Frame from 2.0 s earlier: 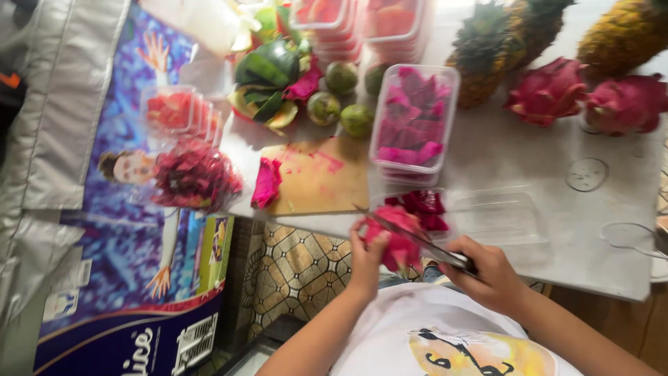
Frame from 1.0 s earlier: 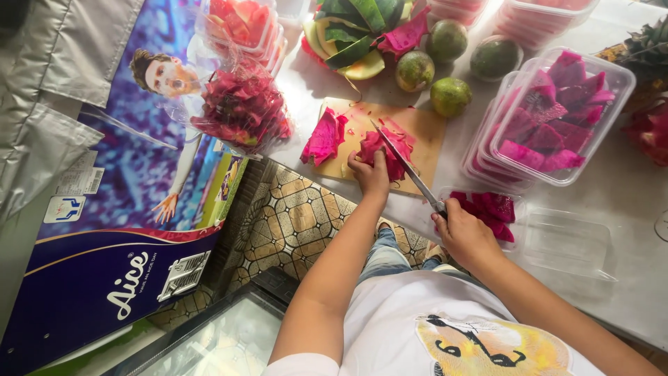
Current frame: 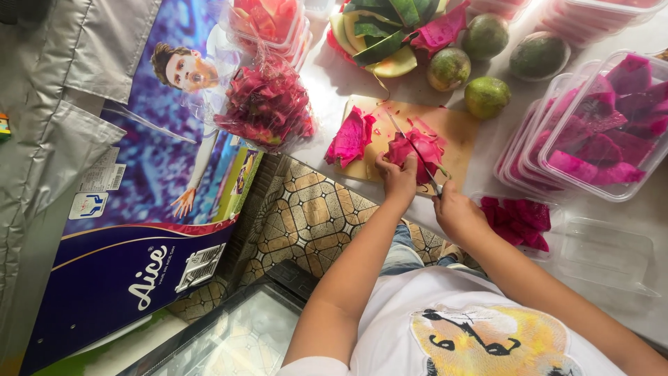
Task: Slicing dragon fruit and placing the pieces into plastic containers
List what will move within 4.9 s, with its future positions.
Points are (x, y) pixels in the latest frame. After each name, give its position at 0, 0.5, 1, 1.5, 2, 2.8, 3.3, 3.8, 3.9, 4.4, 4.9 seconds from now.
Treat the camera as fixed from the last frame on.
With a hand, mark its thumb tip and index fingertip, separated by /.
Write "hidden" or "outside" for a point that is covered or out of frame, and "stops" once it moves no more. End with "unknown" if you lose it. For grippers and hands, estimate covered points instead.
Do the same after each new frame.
kitchen knife with black handle: (424, 167) (421, 168) (418, 175) (423, 168) (420, 172) (432, 195) (421, 186) (411, 179) (414, 177) (419, 151) (407, 166)
dragon fruit (whole, then a wedge): (414, 154) (414, 153) (413, 158) (390, 173) (395, 180) (407, 169) (407, 169) (392, 170) (385, 170) (381, 168) (376, 194)
left hand: (413, 154)/(384, 154) (409, 152)/(381, 155) (404, 153)/(379, 155) (373, 174)/(366, 174) (368, 182)/(366, 172) (380, 172)/(382, 167) (379, 170)/(377, 163) (374, 167)/(377, 169) (372, 165)/(369, 169) (398, 172)/(371, 168) (347, 197)/(369, 188)
right hand: (433, 198)/(446, 199) (430, 205)/(440, 205) (427, 215)/(437, 214) (430, 203)/(442, 206) (434, 207)/(444, 203) (450, 226)/(461, 227) (435, 220)/(447, 220) (421, 214)/(434, 212) (423, 206)/(436, 204) (425, 183)/(440, 183) (410, 188)/(419, 179)

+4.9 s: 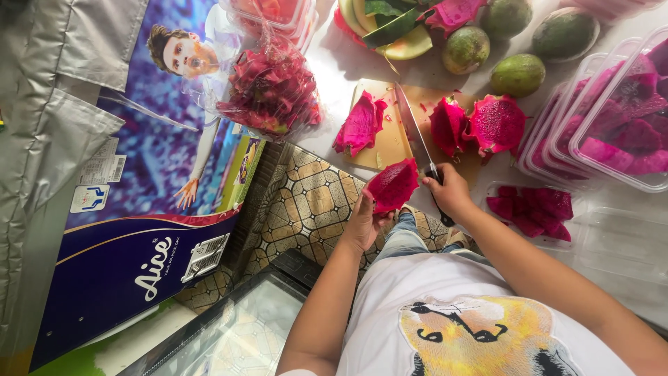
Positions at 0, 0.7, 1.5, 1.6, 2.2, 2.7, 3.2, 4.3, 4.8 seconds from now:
kitchen knife with black handle: (422, 155) (482, 201) (489, 203) (488, 203) (472, 204) (460, 200) (460, 198) (453, 198) (453, 198)
dragon fruit (whole, then a wedge): (392, 186) (374, 171) (382, 166) (383, 166) (379, 171) (370, 172) (363, 168) stops
left hand: (363, 189)/(384, 179) (353, 177)/(362, 157) (368, 174)/(369, 150) (370, 174)/(371, 150) (365, 177)/(369, 155) (345, 175)/(358, 156) (322, 172)/(356, 161) (329, 171)/(355, 152) (322, 172)/(357, 150)
right hand: (425, 178)/(434, 168) (524, 236)/(529, 214) (531, 236)/(534, 213) (530, 236)/(532, 212) (509, 235)/(511, 214) (496, 227)/(495, 208) (497, 231)/(499, 210) (488, 228)/(491, 211) (488, 227)/(484, 214)

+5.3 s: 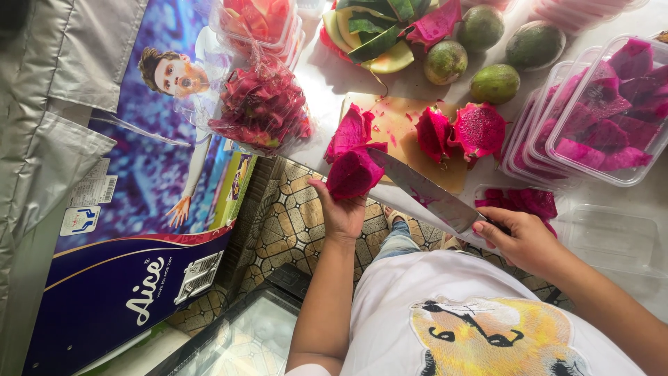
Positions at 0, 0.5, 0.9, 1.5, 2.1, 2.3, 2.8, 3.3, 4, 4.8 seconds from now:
kitchen knife with black handle: (441, 203) (441, 204) (478, 195) (474, 205) (463, 209) (457, 213) (501, 226) (574, 247) (583, 268) (564, 274)
dragon fruit (whole, then a wedge): (355, 173) (355, 172) (364, 166) (387, 182) (391, 185) (390, 185) (381, 180) (470, 214) (489, 223) (499, 232)
left hand: (311, 181)/(348, 160) (311, 178)/(348, 161) (312, 166)/(358, 147) (342, 162)/(390, 159) (349, 160)/(396, 160) (346, 157)/(393, 163) (341, 159)/(380, 155) (435, 200)/(457, 197) (476, 230)/(462, 207) (495, 234)/(476, 214)
right hand: (478, 227)/(470, 217) (477, 227)/(467, 228) (520, 227)/(517, 211) (530, 222)/(525, 205) (508, 226)/(502, 208) (500, 235)/(494, 214) (549, 257)/(549, 234) (608, 304)/(609, 282) (626, 324)/(624, 293) (606, 318)/(590, 281)

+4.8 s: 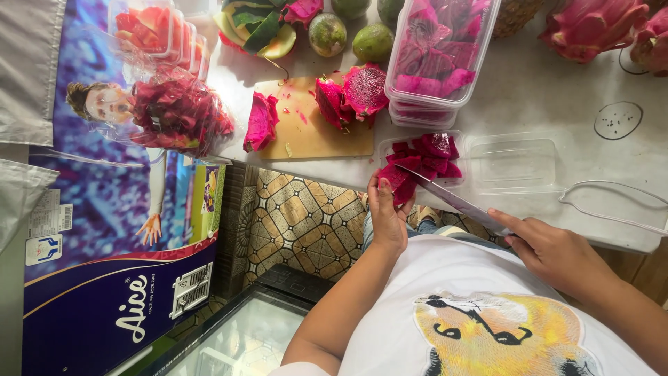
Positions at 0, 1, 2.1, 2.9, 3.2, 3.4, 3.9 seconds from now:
kitchen knife with black handle: (470, 210) (495, 194) (507, 201) (507, 200) (422, 192) (386, 183) (353, 164)
dragon fruit (whole, then a wedge): (396, 182) (334, 173) (305, 123) stops
left hand: (382, 182)/(381, 171) (304, 171)/(328, 170) (438, 172)/(434, 167) (356, 127)/(361, 130) (271, 125)/(243, 87) (260, 114)/(256, 121) (262, 145)/(254, 143)
right hand: (511, 243)/(492, 211) (532, 229)/(518, 200) (536, 242)/(534, 214) (539, 245)/(536, 215) (455, 219)/(444, 200) (406, 198)/(398, 188) (363, 180)/(361, 169)

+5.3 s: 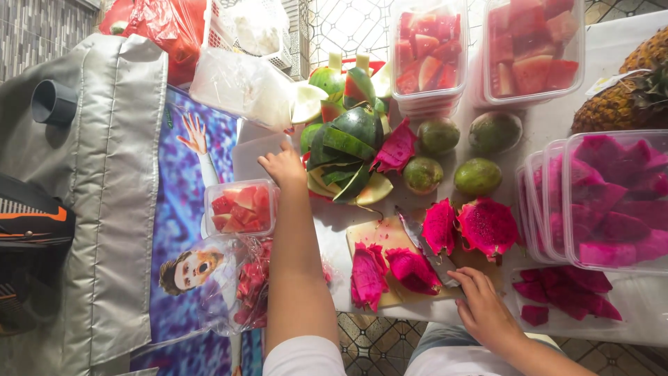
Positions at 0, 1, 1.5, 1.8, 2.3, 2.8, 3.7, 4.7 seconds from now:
kitchen knife with black handle: (433, 256) (445, 275) stops
clear plastic container of dragon fruit chunks: (566, 297) (566, 297) (566, 297) (566, 297) (566, 297) (562, 299) (566, 304) (555, 308)
clear plastic lid: (261, 157) (257, 140) (374, 297) (468, 351) outside outside outside (563, 313)
left hand: (288, 161)/(286, 152) (230, 143)/(228, 132) (361, 347)/(355, 337) outside outside (512, 317)/(495, 289) (511, 312)/(503, 297) (519, 313)/(512, 303)
right hand: (461, 301)/(450, 274) (451, 304)/(437, 283) (494, 320)/(461, 304) (496, 329)/(469, 315) outside/(543, 299) outside/(651, 287) outside/(654, 283) (577, 362)/(550, 299)

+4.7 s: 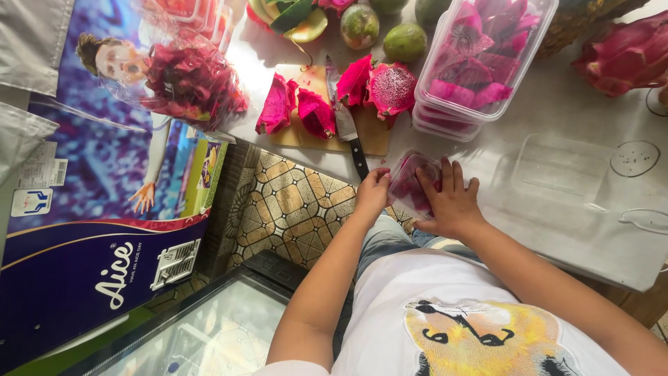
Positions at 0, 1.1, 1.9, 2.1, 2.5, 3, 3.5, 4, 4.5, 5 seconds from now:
clear plastic container of dragon fruit chunks: (422, 185) (422, 184) (427, 185) (429, 185) (432, 187) (434, 188) (446, 192) (534, 117) (520, 116) (517, 113)
clear plastic lid: (424, 185) (424, 184) (429, 185) (430, 186) (433, 188) (435, 188) (447, 192) (545, 115) (521, 115) (519, 112)
left hand: (390, 177)/(392, 173) (386, 188)/(389, 174) (393, 192)/(397, 179) (407, 172)/(399, 165) (420, 149)/(420, 150) (421, 150)/(420, 151) (391, 153)/(393, 151) (401, 195)/(402, 188) (366, 211)/(366, 206) (367, 206)/(367, 200)
right hand: (415, 225)/(419, 171) (409, 217)/(416, 166) (421, 219)/(424, 168) (420, 218)/(423, 168) (418, 222)/(425, 169) (430, 228)/(426, 179) (445, 232)/(448, 178) (562, 114)/(540, 98) (492, 111)/(544, 100) (559, 219)/(551, 203)

